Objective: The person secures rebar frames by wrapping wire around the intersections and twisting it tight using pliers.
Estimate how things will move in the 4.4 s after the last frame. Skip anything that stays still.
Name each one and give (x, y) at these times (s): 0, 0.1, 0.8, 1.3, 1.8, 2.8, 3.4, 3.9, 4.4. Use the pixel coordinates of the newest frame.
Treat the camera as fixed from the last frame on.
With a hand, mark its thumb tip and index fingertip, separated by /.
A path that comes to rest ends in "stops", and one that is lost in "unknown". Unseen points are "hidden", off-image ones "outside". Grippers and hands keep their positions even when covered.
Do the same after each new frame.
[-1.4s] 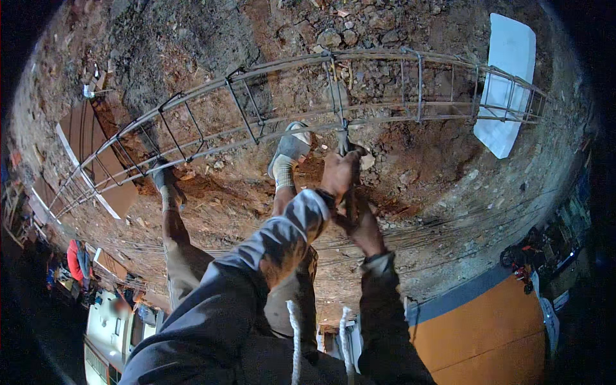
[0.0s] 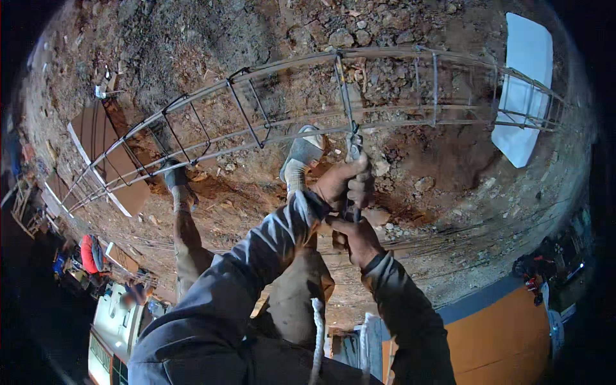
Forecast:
long-handled metal pliers: (354, 173) (354, 172) (361, 179) (355, 181) (287, 156) (301, 105) stops
thin tie wire: hidden hidden hidden hidden (255, 179) (251, 144) (269, 148) (269, 149) (273, 144)
left hand: (362, 157)/(356, 177) (366, 160)/(358, 178) (354, 157)/(363, 165) (350, 163)/(354, 163) (239, 154)/(247, 154) (239, 131)/(240, 131) (265, 159)/(267, 141) (270, 150)/(261, 146) (269, 136)/(273, 132)
right hand: (331, 221)/(331, 228) (327, 215)/(326, 219) (360, 210)/(341, 214) (360, 209)/(358, 199) (326, 181)/(335, 149) (287, 144)/(283, 134) (281, 153)/(284, 144) (271, 149)/(277, 152) (269, 148)/(275, 148)

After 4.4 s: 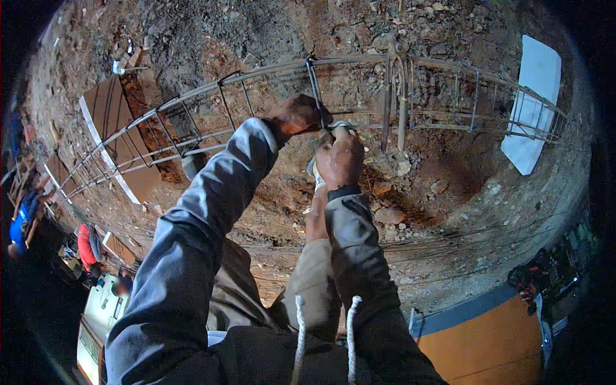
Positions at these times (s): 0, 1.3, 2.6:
long-handled metal pliers: (395, 93) (395, 93) (335, 171)
thin tie wire: (326, 132) (327, 153) (315, 162)
left hand: (321, 124)/(325, 120) (316, 150)/(325, 134) (322, 158)/(329, 163)
right hand: (326, 134)/(330, 135) (341, 164)/(338, 159) (358, 200)/(364, 166)

